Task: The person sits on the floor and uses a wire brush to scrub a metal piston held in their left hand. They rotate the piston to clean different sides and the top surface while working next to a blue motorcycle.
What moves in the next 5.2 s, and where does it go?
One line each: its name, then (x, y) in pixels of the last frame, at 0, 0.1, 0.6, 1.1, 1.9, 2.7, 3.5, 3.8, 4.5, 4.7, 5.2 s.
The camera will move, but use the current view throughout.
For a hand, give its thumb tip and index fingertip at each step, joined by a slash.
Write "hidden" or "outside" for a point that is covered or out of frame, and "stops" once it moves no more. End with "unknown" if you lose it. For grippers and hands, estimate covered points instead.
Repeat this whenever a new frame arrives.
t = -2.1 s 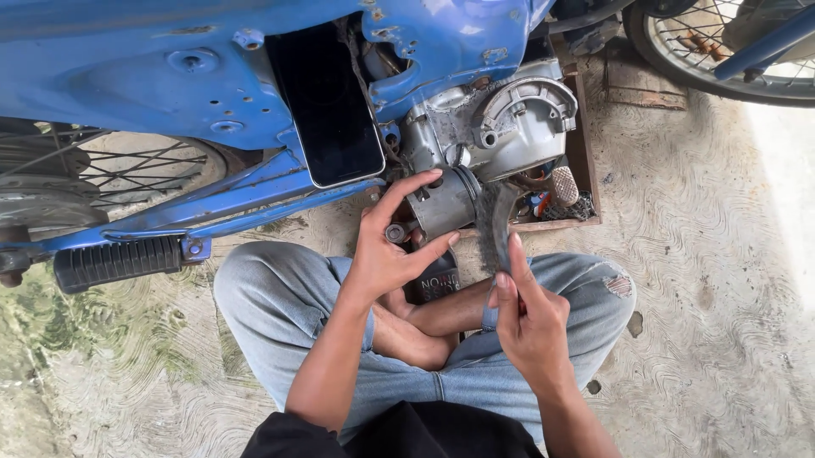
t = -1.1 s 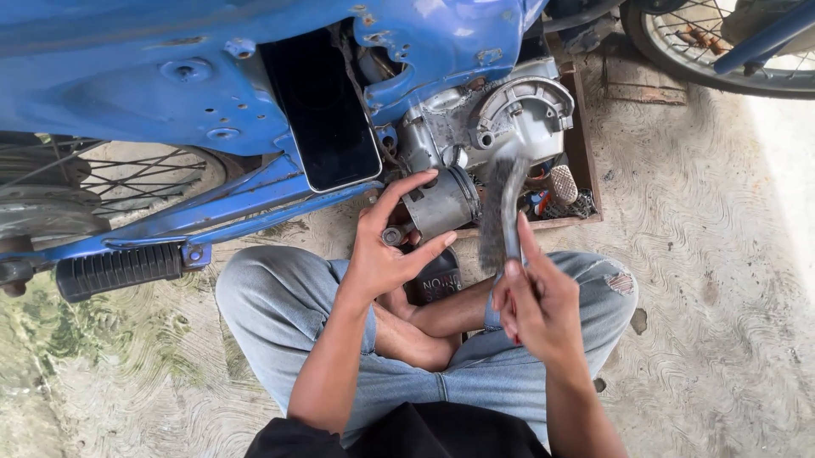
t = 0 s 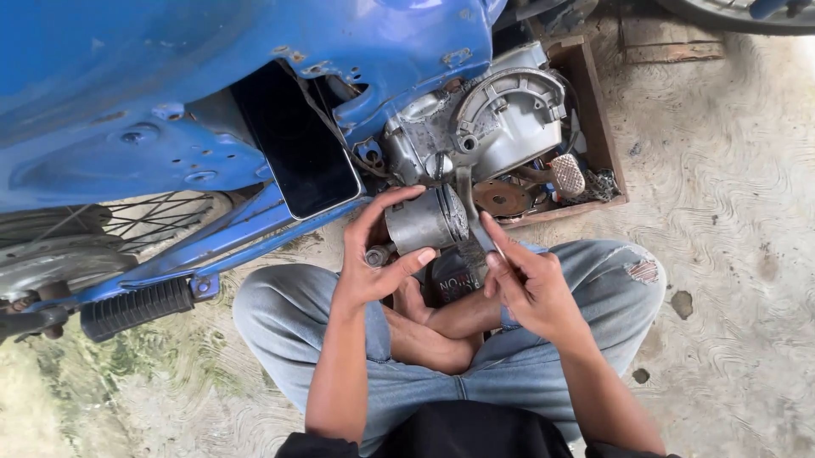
metal piston: (425, 220) (425, 222) (428, 226) (427, 231) (420, 234) (410, 222) (399, 238) (391, 239) (391, 246) (392, 243) (395, 241)
wire brush with red handle: (471, 216) (472, 214) (485, 210) (499, 213) (486, 202) (475, 231) (458, 206) (451, 211) (441, 209) (446, 202) (457, 203)
left hand: (438, 256)/(423, 196) (438, 252)/(423, 196) (423, 243)/(429, 202) (409, 235)/(424, 223) (398, 232)/(417, 229) (393, 234)/(408, 212) (374, 238)/(401, 228) (363, 242)/(393, 228) (363, 250)/(395, 236) (366, 251)/(397, 225) (367, 248)/(396, 225)
right hand: (495, 260)/(481, 218) (500, 258)/(487, 217) (507, 256)/(499, 208) (506, 264)/(516, 216) (504, 259)/(503, 212) (493, 286)/(484, 238) (478, 261)/(473, 214) (473, 271)/(466, 224) (476, 254)/(455, 212) (477, 255)/(462, 211) (479, 254)/(474, 209)

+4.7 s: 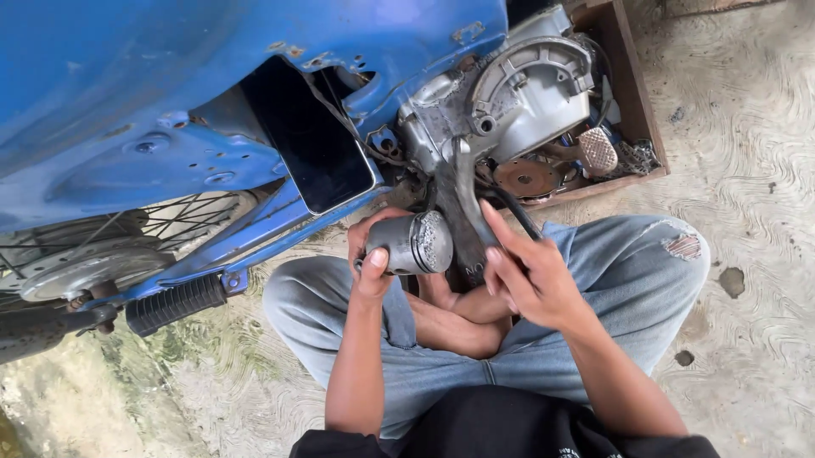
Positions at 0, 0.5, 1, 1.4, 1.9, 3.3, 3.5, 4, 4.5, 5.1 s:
wire brush with red handle: (462, 198) (473, 200) (484, 198) (475, 205) (476, 194) (467, 199) (464, 197) (464, 209) (463, 194) (483, 248)
right hand: (498, 253)/(479, 207) (500, 253)/(490, 206) (508, 248)/(500, 204) (495, 250)/(496, 211) (489, 239)/(492, 200) (483, 254)/(482, 210) (483, 253)/(481, 210) (485, 262)/(482, 218) (480, 251)/(479, 205) (503, 295)/(495, 252)

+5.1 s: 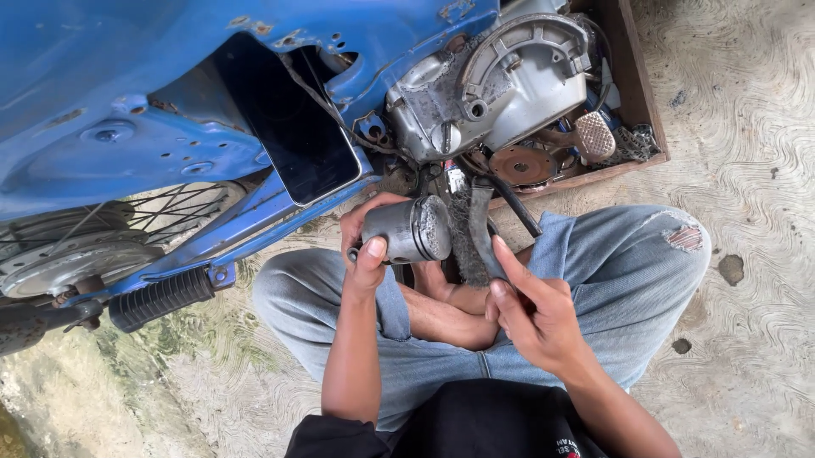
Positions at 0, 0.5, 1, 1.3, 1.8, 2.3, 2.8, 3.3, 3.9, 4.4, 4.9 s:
metal piston: (406, 230) (410, 221) (424, 204) (415, 208) (410, 203) (432, 190) (461, 177) (495, 161) (486, 174) (490, 164) (458, 170)
wire brush with red handle: (475, 235) (480, 213) (501, 212) (503, 204) (496, 205) (513, 193) (533, 184) (567, 178) (576, 176) (606, 126) (580, 122)
left hand: (382, 241)/(417, 208) (394, 240)/(414, 197) (434, 243)/(410, 180) (436, 238)/(403, 182) (426, 233)/(383, 176) (446, 223)/(406, 167) (455, 210)/(433, 152) (481, 191)/(472, 130) (482, 211)/(459, 143) (491, 211)/(460, 153) (454, 198)/(428, 161)
right hand: (495, 284)/(487, 240) (501, 266)/(491, 218) (516, 261)/(512, 217) (518, 257)/(517, 211) (505, 256)/(511, 207) (523, 250)/(528, 201) (540, 242)/(551, 191) (566, 237)/(587, 187) (559, 236)/(580, 179) (589, 195)/(607, 141) (565, 181)/(579, 135)

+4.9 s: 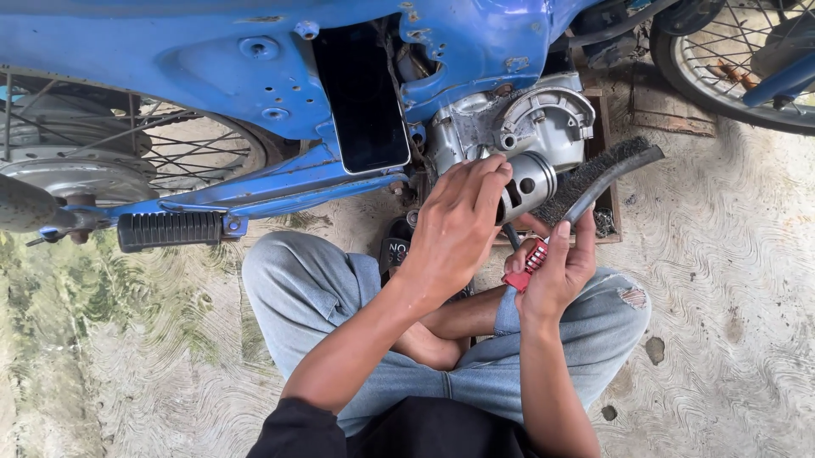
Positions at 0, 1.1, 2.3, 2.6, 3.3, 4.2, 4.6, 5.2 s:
metal piston: (520, 186) (471, 204) (471, 210) (473, 214) (474, 218) (470, 214) stops
wire brush with red handle: (591, 188) (547, 182) (519, 209) (577, 203) (532, 226) (553, 206) (514, 225) (541, 222)
left hand: (498, 212)/(509, 168) (459, 236)/(456, 175) (466, 237)/(469, 187) (467, 240)/(469, 188) (471, 246)/(460, 189) (477, 237)/(461, 184) (477, 239)/(462, 182) (480, 235)/(452, 180)
right hand: (571, 228)/(585, 199) (497, 220)/(547, 188) (522, 258)/(516, 224) (572, 256)/(568, 216) (528, 271)/(528, 237) (548, 258)/(528, 242) (512, 271)/(501, 257) (535, 269)/(510, 255)

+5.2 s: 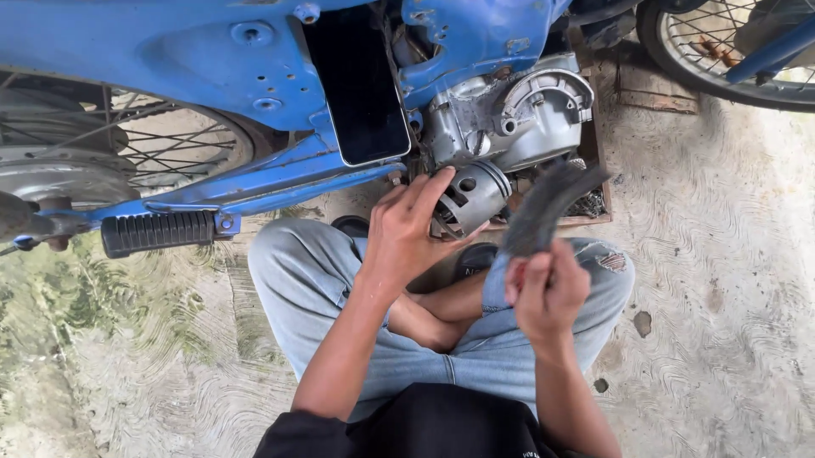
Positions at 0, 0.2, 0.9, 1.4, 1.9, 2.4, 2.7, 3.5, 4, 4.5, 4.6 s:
wire brush with red handle: (545, 207) (543, 170) (543, 169) (567, 184) (566, 202) (544, 177) (542, 187) (538, 185) (563, 198) (540, 196) (537, 178)
right hand: (541, 254)/(514, 241) (546, 220)/(534, 200) (542, 212)/(526, 206) (568, 233)/(538, 219) (566, 250)/(531, 235) (544, 222)/(519, 227) (552, 232)/(517, 240) (544, 232)/(515, 227) (565, 244)/(532, 232) (549, 236)/(507, 243) (545, 226)/(517, 216)

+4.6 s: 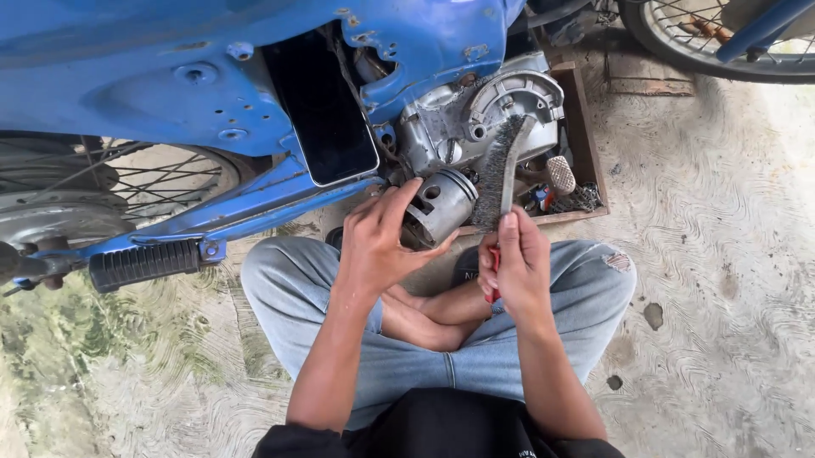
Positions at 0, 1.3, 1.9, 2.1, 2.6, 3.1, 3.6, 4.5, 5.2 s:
wire brush with red handle: (503, 172) (508, 174) (513, 194) (503, 194) (507, 194) (525, 204) (501, 188) (505, 202) (513, 176)
left hand: (452, 229)/(421, 179) (447, 233)/(423, 180) (451, 235)/(426, 181) (450, 234)/(425, 180) (453, 235)/(426, 180) (459, 234)/(419, 181) (467, 239)/(414, 188) (458, 216)/(420, 182) (458, 223)/(435, 175)
right hand: (516, 218)/(490, 211) (519, 213)/(491, 243) (529, 227)/(502, 245) (515, 235)/(490, 254) (522, 228)/(494, 254) (532, 247)/(502, 267) (509, 226)/(484, 248) (508, 238)/(489, 267) (521, 221)/(497, 247)

